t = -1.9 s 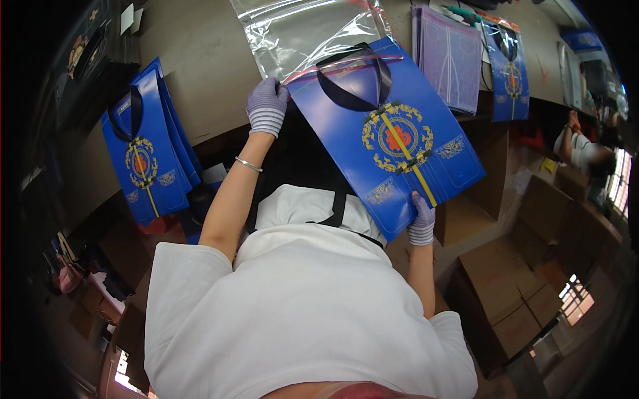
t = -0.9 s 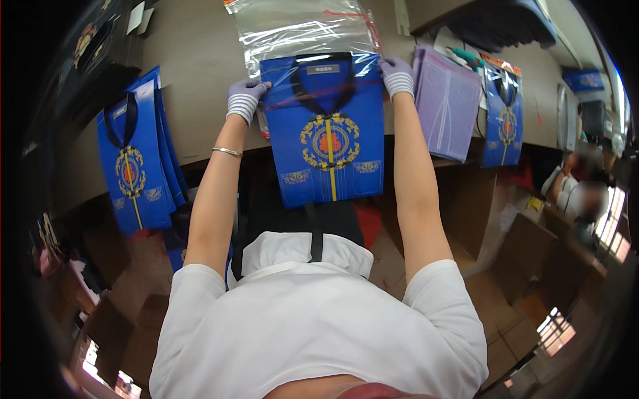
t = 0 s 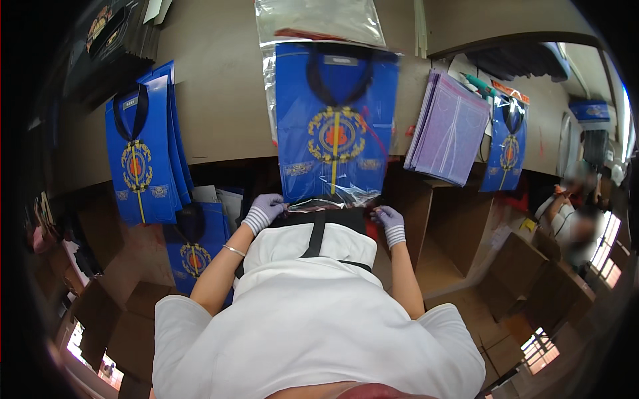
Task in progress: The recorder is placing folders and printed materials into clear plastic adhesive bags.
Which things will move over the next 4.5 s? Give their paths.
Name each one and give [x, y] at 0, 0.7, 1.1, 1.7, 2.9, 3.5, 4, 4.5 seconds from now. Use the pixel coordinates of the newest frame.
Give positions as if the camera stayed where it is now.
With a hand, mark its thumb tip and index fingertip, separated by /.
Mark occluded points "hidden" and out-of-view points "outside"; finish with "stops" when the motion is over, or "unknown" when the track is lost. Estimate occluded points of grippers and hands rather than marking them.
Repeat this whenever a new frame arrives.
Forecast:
blue shirt-shaped paper folder: [334, 125] [376, 55] [372, 91] [368, 88] [304, 122] stops
clear plastic adhesive bag: [334, 120] [415, 61] [383, 89] [357, 78] [337, 66] [316, 92] [314, 102] [309, 113]
purple printed paper trousers: [451, 130] [451, 130] [451, 130] [451, 130] [374, 169] [320, 84] [313, 97] [313, 97]
left hand: [284, 202]/[285, 202] [322, 95]/[325, 80] [314, 73]/[325, 75] [263, 51]/[272, 51] [353, 111]/[353, 101] [332, 118]/[334, 113] [267, 151]/[274, 149] [251, 155]/[257, 157]
right hand: [378, 204]/[375, 203] [466, 131]/[459, 134] [393, 151]/[389, 153] [366, 156]/[361, 136] [359, 201]/[355, 207] [332, 111]/[325, 108] [279, 156]/[279, 148] [498, 177]/[500, 176]

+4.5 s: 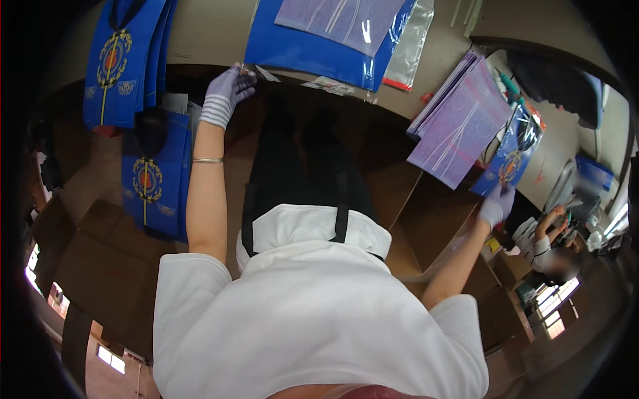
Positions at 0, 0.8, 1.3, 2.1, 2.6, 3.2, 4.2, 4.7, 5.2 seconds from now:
blue shirt-shaped paper folder: [324, 35] outside [501, 186] [524, 154] stops
clear plastic adhesive bag: [324, 35] outside [494, 176] [524, 154] stops
purple printed paper trousers: [337, 15] outside [505, 198] [526, 165] stops
blue shirt-shaped paper folder: [117, 58] [117, 58] [117, 58] [117, 46] [114, 15] [440, 96] [377, 155] [404, 199] [356, 148]
clear plastic adhesive bag: [357, 2] [357, 2] [357, 2] [357, 2] [357, 2] [357, 2] outside [348, 8] [352, 2]
left hand: [240, 67]/[247, 72] [227, 27]/[250, 17] [219, 23]/[239, 18] [143, 37]/[141, 19] unknown
right hand: [500, 181]/[502, 181] [395, 33]/[403, 40] [541, 236]/[544, 223] [488, 125]/[481, 115] [246, 130]/[262, 78] [414, 151]/[419, 147] [363, 228]/[375, 222] [410, 272]/[412, 259] [368, 214]/[372, 202]

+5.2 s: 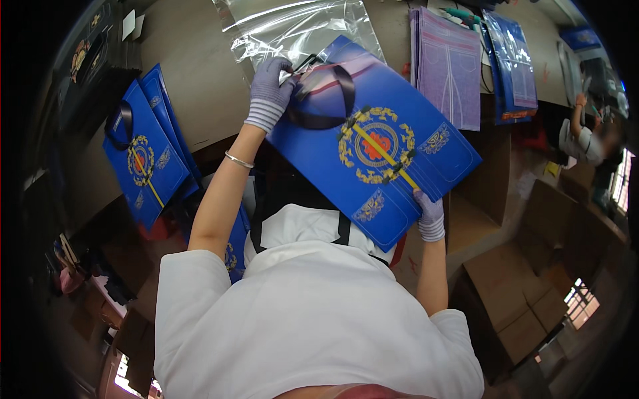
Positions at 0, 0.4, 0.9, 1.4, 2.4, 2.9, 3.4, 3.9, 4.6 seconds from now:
blue shirt-shaped paper folder: [374, 142] [375, 134] [374, 129] [340, 98] [338, 87] [389, 33] [359, 41] stops
clear plastic adhesive bag: [300, 35] [301, 36] [303, 41] [308, 31] [339, 80] [394, 37] [343, 36] [342, 37] [362, 52]
purple printed paper trousers: [449, 70] [449, 70] [449, 70] [449, 70] [449, 70] [449, 70] [449, 70] [484, 125] [357, 57]
left hand: [294, 77]/[290, 68] [252, 102]/[246, 97] [272, 99]/[271, 95] [277, 67]/[278, 67] [304, 170]/[302, 172] [306, 55]/[304, 39] [263, 80]/[264, 72] [351, 77]/[348, 71] [351, 81]/[351, 76]
right hand: [414, 190]/[413, 179] [412, 185]/[414, 173] [408, 182]/[407, 173] [397, 132]/[399, 131] [401, 147]/[399, 146] [470, 95]/[469, 92] [389, 126]/[387, 119] [466, 168]/[465, 164] [357, 82]/[350, 78]

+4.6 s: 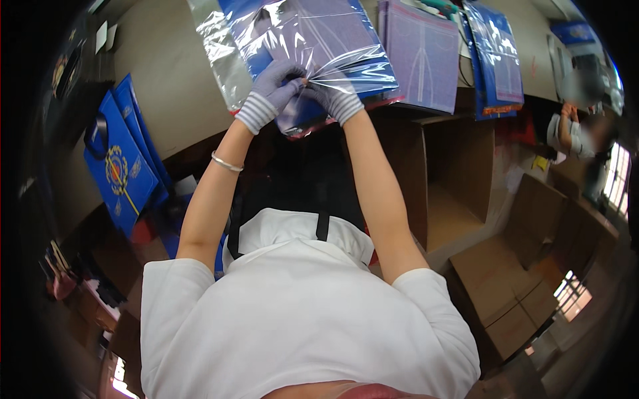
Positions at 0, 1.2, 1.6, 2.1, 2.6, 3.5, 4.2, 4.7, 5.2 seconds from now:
blue shirt-shaped paper folder: [310, 50] [310, 50] [310, 50] [310, 50] [262, 66] [465, 95] [500, 49] [491, 54] [491, 54]
clear plastic adhesive bag: [310, 50] [293, 69] [297, 69] [287, 69] [273, 64] [459, 80] [498, 47] [490, 52] [490, 52]
purple printed paper trousers: [310, 55] [295, 44] [295, 44] [295, 44] [284, 42] [466, 104] hidden hidden hidden
blue shirt-shaped paper folder: [118, 168] [118, 168] [118, 168] [118, 168] [118, 168] [118, 168] [113, 164] [91, 189] [395, 57]
clear plastic adhesive bag: [220, 55] [220, 55] [220, 55] [220, 55] [220, 55] [220, 55] [220, 55] [220, 55] [261, 42]
left hand: [303, 82]/[304, 76] [255, 97]/[257, 96] [253, 124]/[264, 129] [240, 127]/[245, 129] [217, 110]/[242, 100] [184, 104]/[197, 92] [141, 145]/[126, 147] [73, 154]/[51, 125] [248, 54]/[245, 48]
right hand: [311, 81]/[305, 77] [315, 113]/[314, 108] [267, 135]/[264, 127] [455, 141]/[455, 142] [300, 135]/[294, 130] [551, 120]/[548, 108] [489, 59]/[494, 55] [249, 177]/[238, 125] [413, 128]/[418, 124]

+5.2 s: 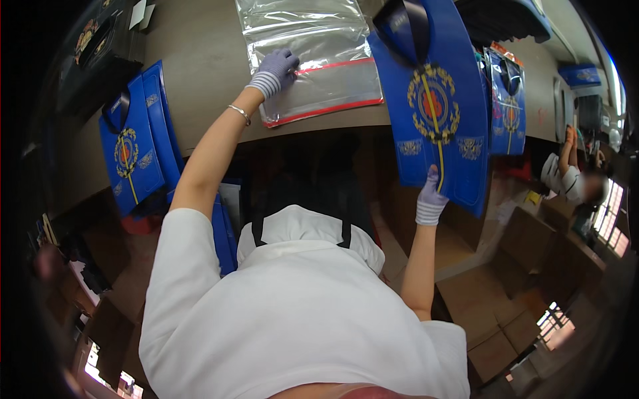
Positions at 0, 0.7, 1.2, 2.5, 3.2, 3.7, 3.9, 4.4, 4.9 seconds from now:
blue shirt-shaped paper folder: [434, 105] [378, 138] [397, 185] [366, 138] [366, 144] [344, 121] [337, 121] [345, 117] [343, 117]
clear plastic adhesive bag: [312, 58] [305, 56] [307, 46] [294, 52] [304, 57] [320, 48] [315, 50] [329, 66] [340, 108]
left hand: [296, 66]/[294, 59] [296, 45]/[296, 49] [288, 64]/[283, 58] [241, 114]/[237, 111] [264, 120]/[259, 116] [280, 80]/[277, 83] [286, 75]/[279, 80] [280, 103]/[278, 101] [294, 194]/[298, 194]
right hand: [435, 168]/[440, 165] [403, 205]/[406, 191] [445, 228]/[440, 216] [407, 190]/[408, 177] [398, 198]/[395, 193] [367, 177]/[368, 184] [398, 81]/[399, 80] [400, 95]/[401, 93] [387, 170]/[382, 166]

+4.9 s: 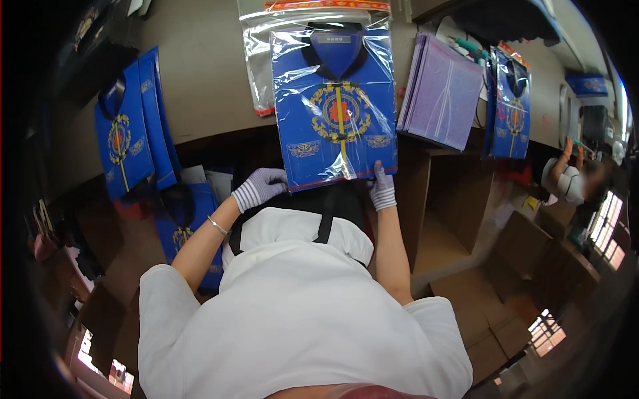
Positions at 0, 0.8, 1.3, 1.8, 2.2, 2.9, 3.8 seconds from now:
blue shirt-shaped paper folder: [336, 110] [330, 50] [330, 50] [330, 50] [330, 50] [298, 62] [295, 69]
clear plastic adhesive bag: [334, 100] [334, 51] [340, 53] [341, 44] [323, 51] [295, 65] [291, 70]
purple printed paper trousers: [444, 95] [444, 95] [477, 155] [398, 159] [356, 129] [295, 35] [295, 35]
left hand: [284, 188]/[288, 188] [318, 117]/[319, 110] [335, 81]/[333, 80] [353, 78]/[351, 74] [339, 93]/[340, 87] [306, 79]/[312, 73] [251, 123]/[260, 126]
right hand: [381, 166]/[377, 161] [409, 142]/[394, 154] [455, 197]/[449, 194] [371, 210]/[366, 213] [361, 173]/[351, 179] [323, 105]/[320, 104] [265, 131]/[262, 123]

